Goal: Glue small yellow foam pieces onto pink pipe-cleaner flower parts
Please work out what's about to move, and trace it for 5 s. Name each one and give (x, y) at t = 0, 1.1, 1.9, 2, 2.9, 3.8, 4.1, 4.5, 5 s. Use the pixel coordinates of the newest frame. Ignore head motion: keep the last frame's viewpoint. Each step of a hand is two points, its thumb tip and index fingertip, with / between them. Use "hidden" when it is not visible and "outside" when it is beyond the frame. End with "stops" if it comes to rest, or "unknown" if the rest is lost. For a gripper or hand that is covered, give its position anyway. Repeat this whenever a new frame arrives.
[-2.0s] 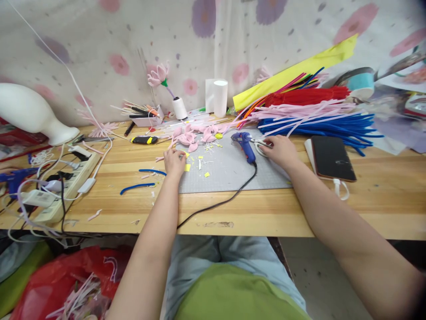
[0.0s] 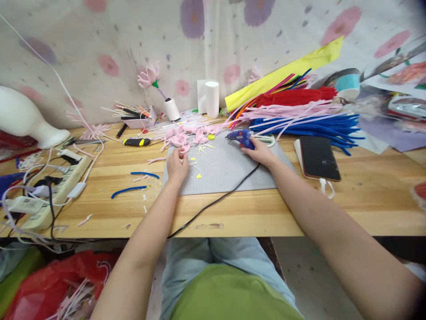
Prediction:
left hand: (185, 155)/(185, 150) (186, 155)/(185, 159) (193, 166)/(191, 158) (193, 166)/(192, 158) (190, 162)/(186, 155) (187, 162)/(185, 157) (176, 157)/(171, 153) (170, 161)/(172, 153) (208, 158)/(198, 149)
right hand: (242, 150)/(241, 143) (240, 152)/(247, 140) (199, 166)/(197, 159) (199, 165)/(196, 158) (200, 161)/(199, 156) (203, 153)/(210, 146) (207, 149)/(214, 145) (206, 151)/(212, 147) (202, 152)/(208, 149)

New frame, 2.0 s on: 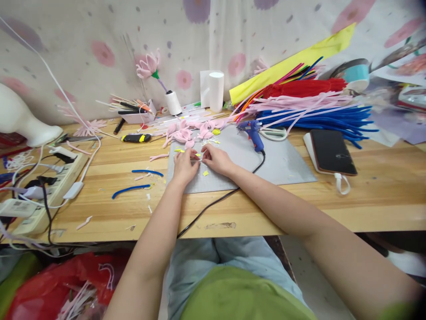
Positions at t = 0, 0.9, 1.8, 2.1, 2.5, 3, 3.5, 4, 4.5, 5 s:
left hand: (198, 163)/(198, 154) (195, 158)/(191, 151) (192, 158)/(190, 153) (180, 153)/(174, 149) (174, 157)/(176, 149) (214, 153)/(204, 144) (193, 152)/(185, 149) (182, 148)/(173, 149) (191, 151)/(181, 149) (201, 152)/(190, 151)
right hand: (205, 161)/(202, 154) (205, 157)/(205, 151) (209, 148)/(216, 141) (213, 144)/(220, 139) (213, 146)/(219, 142) (209, 147)/(214, 144) (217, 147)/(219, 143) (222, 149)/(218, 144) (227, 143)/(223, 133) (254, 144)/(263, 146)

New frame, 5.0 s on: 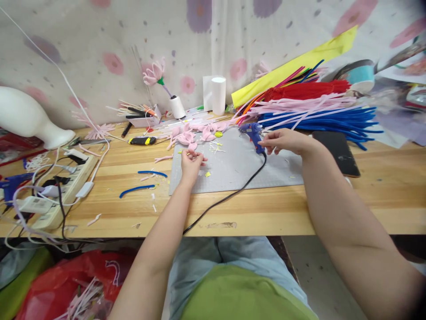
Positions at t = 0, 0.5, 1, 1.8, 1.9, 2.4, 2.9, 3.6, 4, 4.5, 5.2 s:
blue hot glue gun: (254, 134) (253, 127) (253, 127) (257, 125) (259, 124) (232, 143) (230, 151) (229, 151) (230, 151) (232, 149) (229, 151)
left hand: (204, 154)/(192, 153) (202, 145)/(193, 146) (213, 147)/(203, 141) (210, 144)/(202, 139) (210, 146)/(200, 141) (206, 155)/(194, 151) stops
right hand: (255, 146)/(264, 148) (229, 140)/(229, 141) (232, 133)/(233, 134) (248, 136)/(251, 134) (247, 138)/(249, 134) (224, 148)/(230, 155) (223, 158)/(223, 156) (222, 159)/(222, 157) (223, 158)/(223, 156) (225, 155)/(224, 153) (223, 158)/(222, 156)

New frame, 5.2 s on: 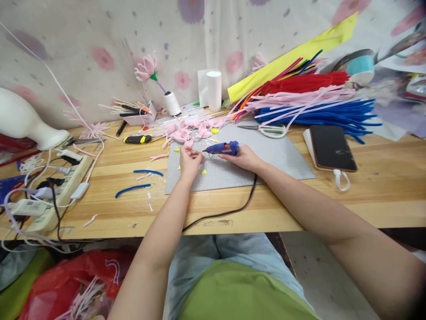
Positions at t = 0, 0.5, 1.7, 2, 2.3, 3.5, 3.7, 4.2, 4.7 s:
blue hot glue gun: (225, 148) (227, 146) (253, 133) stops
small yellow foam piece: (204, 172) (204, 172) (204, 172) (205, 171) (212, 160) (213, 149) stops
small pale flower stamen stick: (202, 155) (202, 154) (193, 153) (192, 153) (196, 154) (209, 154) stops
left hand: (202, 153)/(191, 149) (204, 153)/(192, 150) (192, 151)/(183, 149) (193, 151)/(183, 149) (198, 152)/(190, 149) (208, 154)/(203, 151) (208, 155)/(202, 151) (212, 154)/(203, 151) (212, 154)/(203, 151)
right hand: (219, 156)/(218, 153) (220, 154)/(220, 152) (217, 163)/(216, 164) (207, 171)/(207, 170) (211, 160)/(215, 153) (213, 148)/(217, 149) (215, 147)/(218, 148) (210, 151)/(214, 150) (214, 156)/(214, 151)

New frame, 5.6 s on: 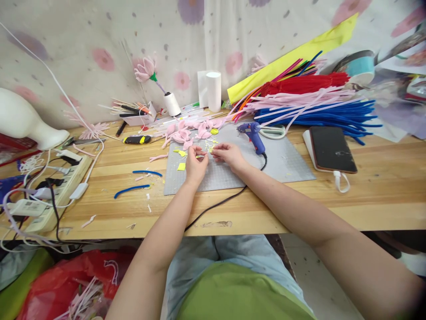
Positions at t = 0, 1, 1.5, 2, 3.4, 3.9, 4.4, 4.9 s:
small yellow foam piece: (210, 153) (209, 152) (211, 150) (211, 151) (208, 150) (208, 151) (206, 151) (202, 150)
left hand: (210, 155)/(201, 149) (204, 150)/(198, 149) (200, 161)/(195, 149) (196, 161)/(200, 148) (208, 152)/(195, 151) (210, 153)/(196, 151) (206, 152)/(197, 148) (199, 149)/(189, 149)

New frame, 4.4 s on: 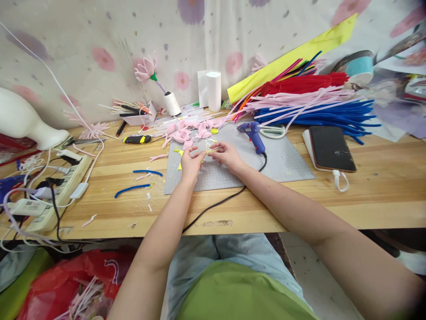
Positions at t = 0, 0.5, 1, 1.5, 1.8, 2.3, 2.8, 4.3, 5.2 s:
left hand: (207, 152)/(198, 148) (200, 149)/(190, 149) (196, 149)/(187, 149) (199, 150)/(190, 148) (203, 151)/(195, 147) (203, 151)/(196, 149) (201, 150)/(195, 148) (208, 151)/(196, 149) (214, 151)/(197, 147)
right hand: (208, 154)/(211, 149) (208, 158)/(209, 149) (215, 156)/(211, 151) (213, 160)/(211, 150) (210, 158)/(211, 148) (214, 152)/(213, 141) (200, 157)/(205, 156) (211, 159)/(211, 159) (213, 158)/(212, 158)

